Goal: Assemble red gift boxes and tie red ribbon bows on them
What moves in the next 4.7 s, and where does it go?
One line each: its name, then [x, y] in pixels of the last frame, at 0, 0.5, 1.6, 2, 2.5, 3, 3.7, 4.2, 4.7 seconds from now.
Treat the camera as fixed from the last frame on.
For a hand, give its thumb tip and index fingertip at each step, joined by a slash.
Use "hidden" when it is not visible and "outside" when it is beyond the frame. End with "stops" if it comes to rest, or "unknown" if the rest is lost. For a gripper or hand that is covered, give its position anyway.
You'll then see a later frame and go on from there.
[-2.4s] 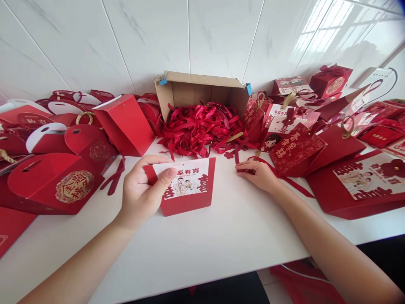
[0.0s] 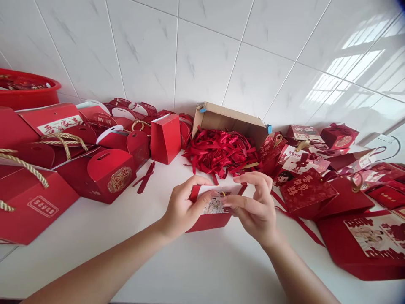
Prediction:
red gift box with illustrated card: [212, 208] [212, 210] [222, 211] [229, 242] [257, 280] [238, 203] [233, 221] [245, 230] [243, 229]
dark red handle strap: [233, 208] [226, 208] [211, 198] [208, 257] [221, 213] [230, 185] [219, 201] [221, 224] [217, 224]
left hand: [214, 191]/[212, 190] [213, 191]/[213, 190] [212, 202]/[216, 194] [241, 223]/[248, 219] [268, 230]/[263, 241] [210, 186]/[208, 186] [239, 187]/[225, 159] [246, 218]/[259, 221] [245, 222]/[252, 223]
right hand: [234, 193]/[223, 203] [230, 194]/[221, 200] [234, 205]/[245, 208] [256, 245]/[265, 237] [278, 255]/[272, 235] [277, 186]/[281, 193] [247, 240]/[260, 244] [252, 244]/[263, 241] [252, 238]/[262, 236]

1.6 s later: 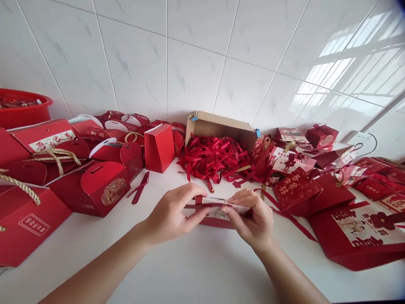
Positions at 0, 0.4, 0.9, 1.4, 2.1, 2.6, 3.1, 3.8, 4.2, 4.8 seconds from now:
red gift box with illustrated card: [215, 215] [211, 241] [221, 270] [216, 203] [204, 217] [211, 225] [207, 225] [191, 232] [197, 227] [201, 224]
dark red handle strap: [204, 203] [200, 259] [213, 216] [220, 190] [208, 205] [211, 227] [209, 228] [216, 261] [210, 258] [208, 249]
left hand: [205, 207]/[208, 199] [229, 224]/[236, 220] [254, 228]/[250, 239] [198, 191]/[197, 192] [219, 190]/[205, 167] [234, 219]/[245, 220] [233, 222]/[240, 223] [218, 257]/[242, 226] [220, 249]/[234, 239] [218, 233]/[224, 236]
right hand: [224, 208]/[234, 210] [242, 243]/[251, 234] [261, 249]/[258, 233] [262, 187]/[267, 194] [236, 240]/[247, 242] [240, 242]/[249, 239] [239, 237]/[248, 234] [239, 246]/[239, 241] [237, 249]/[236, 242] [236, 245]/[232, 233]

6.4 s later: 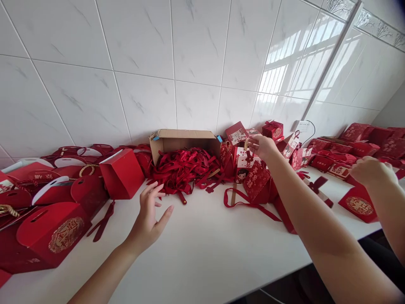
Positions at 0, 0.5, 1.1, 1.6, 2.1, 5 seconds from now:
plain red gift box: [123, 174] [124, 173] [120, 161] [141, 162] [150, 169] [127, 216]
left hand: [170, 205]/[164, 185] [140, 172]/[127, 159] [123, 152]/[112, 148] [162, 157]/[155, 156] [158, 156]/[151, 144] [123, 218]/[125, 221]

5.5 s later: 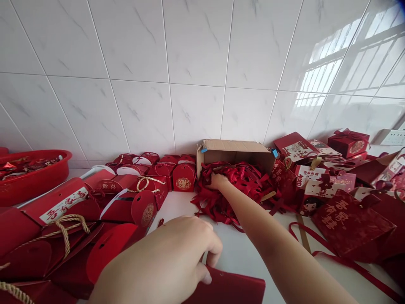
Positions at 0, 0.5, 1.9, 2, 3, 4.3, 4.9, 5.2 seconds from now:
plain red gift box: [229, 290] [231, 291] [220, 274] [220, 274] outside outside [245, 261] [251, 244]
white illustrated wedding card: hidden hidden hidden hidden hidden [214, 163] [265, 223] [263, 228]
left hand: [195, 271]/[201, 277] [194, 275]/[199, 283] [205, 265]/[204, 279] [205, 265]/[205, 279] [203, 284]/[204, 282] [204, 281]/[203, 279] unknown

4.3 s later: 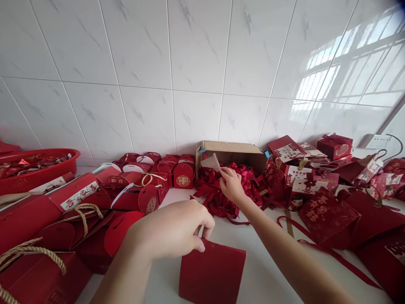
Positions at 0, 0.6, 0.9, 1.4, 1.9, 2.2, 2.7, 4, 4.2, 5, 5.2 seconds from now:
plain red gift box: [212, 273] [232, 238] [239, 227] [242, 233] [241, 234] [239, 231] [242, 230] [240, 229] [218, 212] [214, 208] [214, 209]
white illustrated wedding card: [211, 162] [250, 209] [249, 215] [247, 222] [245, 222] [243, 222] [242, 221] [240, 220] [218, 203] [214, 200] [214, 201]
dark red handle strap: [237, 222] [237, 222] [237, 222] [237, 222] [237, 222] [237, 222] [237, 222] [237, 222] [237, 222] [242, 214] [249, 222]
right hand: [222, 179]/[218, 171] [277, 251]/[269, 237] [269, 239]/[268, 240] [261, 241]/[258, 243] [249, 208]/[248, 201] [246, 211]/[247, 207] [244, 214]/[248, 207] [256, 204]/[250, 204] [262, 191]/[255, 196] [253, 219]/[246, 218] [261, 220]/[258, 220]

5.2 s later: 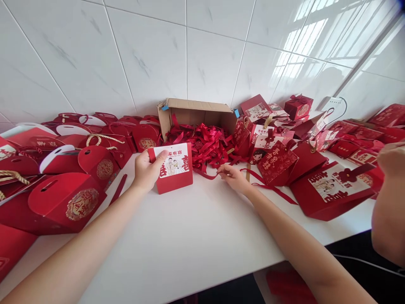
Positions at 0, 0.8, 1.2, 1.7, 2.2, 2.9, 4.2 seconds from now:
plain red gift box: [172, 168] [203, 194] [205, 196] [205, 195] [203, 195] [204, 197] [220, 208]
white illustrated wedding card: [172, 160] [207, 186] [207, 186] [207, 186] [206, 186] [207, 187] [218, 207]
dark red handle strap: [208, 177] [224, 239] [219, 237] [236, 229] [222, 232] [197, 218] [210, 205]
left hand: [168, 152]/[164, 153] [206, 183]/[213, 166] [208, 187]/[218, 185] [209, 186]/[214, 186] [206, 184]/[209, 188] [206, 184]/[204, 170] [216, 189]/[219, 186]
right hand: [219, 174]/[217, 175] [221, 196]/[218, 200] [215, 193]/[213, 195] [216, 192]/[214, 191] [214, 191]/[211, 192] [219, 183]/[209, 183] [222, 207]/[232, 202]

